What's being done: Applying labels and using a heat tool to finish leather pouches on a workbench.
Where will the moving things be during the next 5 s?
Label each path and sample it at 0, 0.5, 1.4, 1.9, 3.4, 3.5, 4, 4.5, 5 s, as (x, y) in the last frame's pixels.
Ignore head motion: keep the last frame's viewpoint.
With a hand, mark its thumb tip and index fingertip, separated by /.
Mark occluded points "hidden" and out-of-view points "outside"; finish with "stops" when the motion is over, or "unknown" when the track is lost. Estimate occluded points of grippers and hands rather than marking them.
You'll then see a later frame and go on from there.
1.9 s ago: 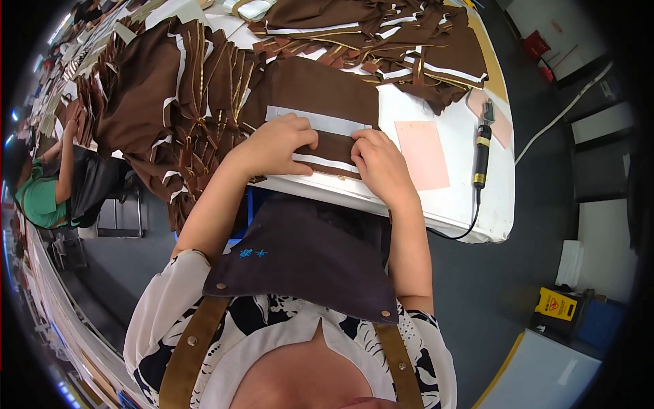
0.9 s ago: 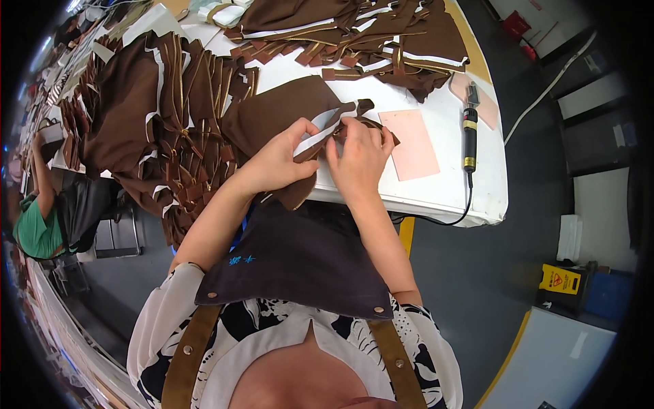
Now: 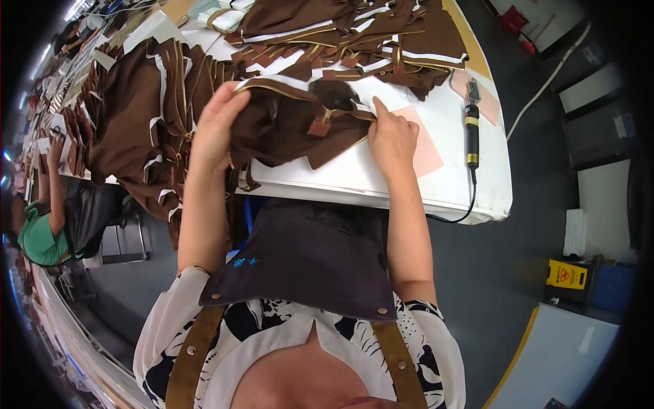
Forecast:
brown zippered fabric pouch: (296, 118) (305, 128) (312, 122) (305, 127) (316, 135) (315, 133) (322, 133) stops
pink rectangular card: (421, 146) (421, 146) (421, 146) (421, 146) (421, 146) (421, 146) (421, 146) (396, 144) (358, 136)
left hand: (244, 95)/(251, 88) (278, 137)/(284, 116) (321, 151)/(330, 137) (265, 108)/(277, 97) (321, 171)/(333, 159) (326, 172)/(335, 160) (330, 166)/(338, 146) (338, 170)/(348, 151) (326, 170)/(324, 145)
right hand: (377, 127)/(376, 102) (362, 105)/(359, 81) (355, 182)/(371, 150) (350, 169)/(355, 158) (345, 125)/(344, 101) (349, 103)/(354, 95) (396, 155)/(434, 122) (402, 153)/(417, 147) (391, 142)/(377, 136)

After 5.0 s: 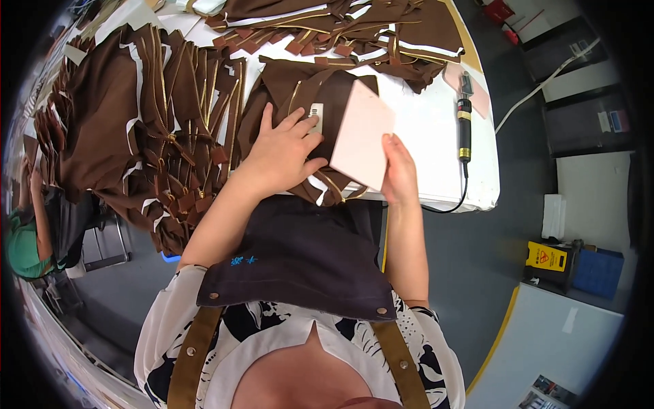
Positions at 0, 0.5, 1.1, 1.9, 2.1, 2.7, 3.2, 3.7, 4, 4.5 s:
pink rectangular card: (363, 135) (368, 133) (359, 116) (354, 114) (350, 116) (345, 120) stops
left hand: (318, 164)/(314, 137) (321, 162)/(315, 138) (320, 166)/(315, 136) (323, 161)/(317, 127) (323, 163)/(317, 126) (323, 157)/(317, 122) (317, 158)/(325, 127) (313, 202)/(319, 157) (309, 198)/(320, 156) (303, 190)/(308, 149)
right hand: (386, 134)/(370, 128) (384, 117)/(381, 119) (376, 102)/(376, 108) (367, 104)/(373, 118) (363, 110)/(368, 122) (363, 139)/(383, 114) (388, 153)/(396, 126) (357, 159)/(361, 139) (353, 160)/(359, 139) (360, 155)/(365, 136)

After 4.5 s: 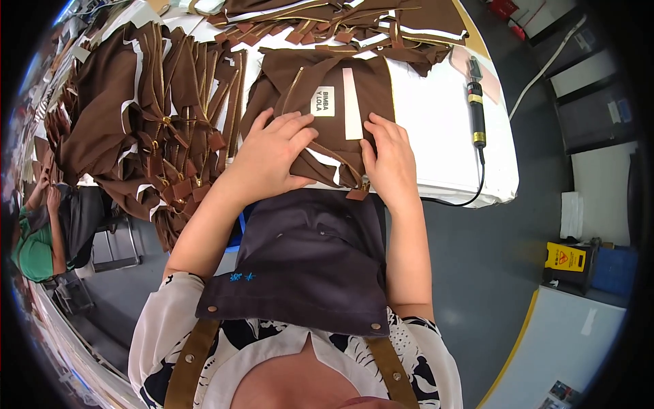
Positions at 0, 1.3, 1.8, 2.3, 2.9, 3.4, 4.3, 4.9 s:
pink rectangular card: (352, 104) (351, 91) (364, 102) (367, 106) (370, 112) (372, 107) stops
black corded heat tool: (476, 108) (476, 108) (476, 108) (476, 108) (476, 108) (476, 108) (409, 172) (380, 173)
left hand: (307, 181)/(311, 136) (307, 177)/(311, 121) (310, 185)/(324, 128) (323, 195)/(343, 147) (344, 160)/(339, 125) (328, 135)/(328, 110) (332, 174)/(337, 138) (337, 175)/(345, 140)
right hand: (367, 143)/(371, 122) (332, 124)/(345, 95) (353, 134)/(373, 101) (350, 146)/(368, 95) (360, 81)/(352, 72) (362, 88)/(356, 75) (406, 207)/(412, 197) (378, 205)/(398, 208)

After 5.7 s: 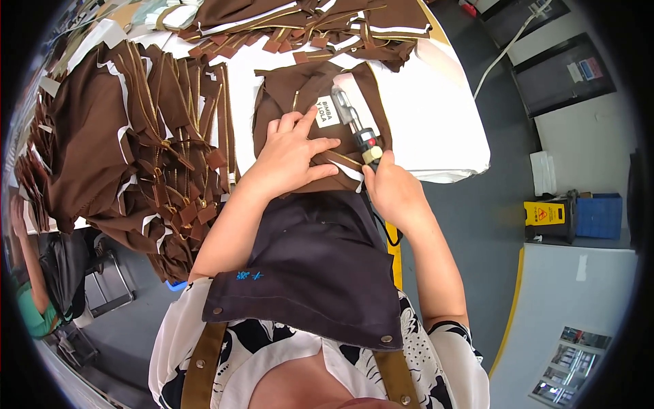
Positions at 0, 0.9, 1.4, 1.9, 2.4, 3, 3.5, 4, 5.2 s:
brown zippered fabric pouch: (321, 125) (321, 127) (324, 123) (324, 128) (352, 64) (253, 75) (88, 135) (111, 128) (95, 126)
pink rectangular card: (358, 102) (358, 102) (358, 102) (352, 112) (365, 82) (370, 70) (344, 84) (337, 92) (333, 102)
black corded heat tool: (367, 141) (381, 178) (365, 102) (456, 84) (438, 96) stops
left hand: (333, 172)/(335, 141) (334, 173)/(337, 142) (339, 162)/(330, 134) (290, 84)/(273, 69) outside outside (66, 94)/(51, 80) (103, 121)/(99, 104) (286, 10)/outside
right hand: (368, 169)/(385, 170) (386, 206)/(404, 204) (368, 123)/(384, 129) (448, 101)/(458, 103) (410, 75)/(402, 66) (392, 66)/(381, 63) (367, 72)/(360, 79) (359, 76)/(352, 81) (350, 83)/(345, 89)

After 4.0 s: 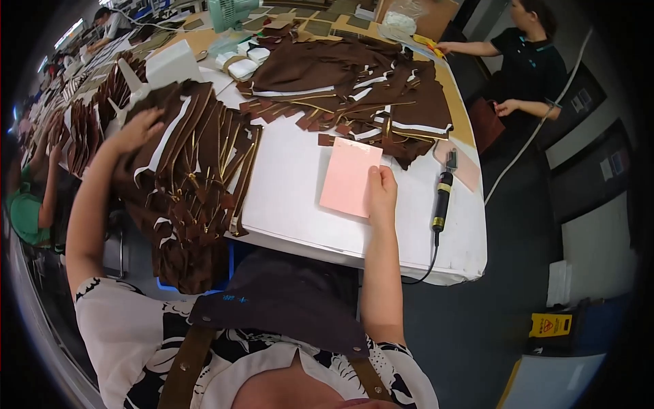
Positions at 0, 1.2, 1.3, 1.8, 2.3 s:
brown zippered fabric pouch: (163, 138) (152, 132) stops
pink rectangular card: (350, 177) (343, 186) (341, 185) (341, 185) (362, 203)
brown zippered fabric pouch: (301, 72) (301, 72) (307, 71) (321, 68) (359, 131)
left hand: (160, 127)/(162, 111) (331, 90)/(324, 76) (330, 82)/(323, 74) (335, 35)/(327, 35) (361, 64)/(343, 62)
right hand: (373, 167)/(367, 170) (362, 172)/(358, 176) (360, 171)/(357, 175) (359, 172)/(357, 172) (385, 185)/(394, 179)

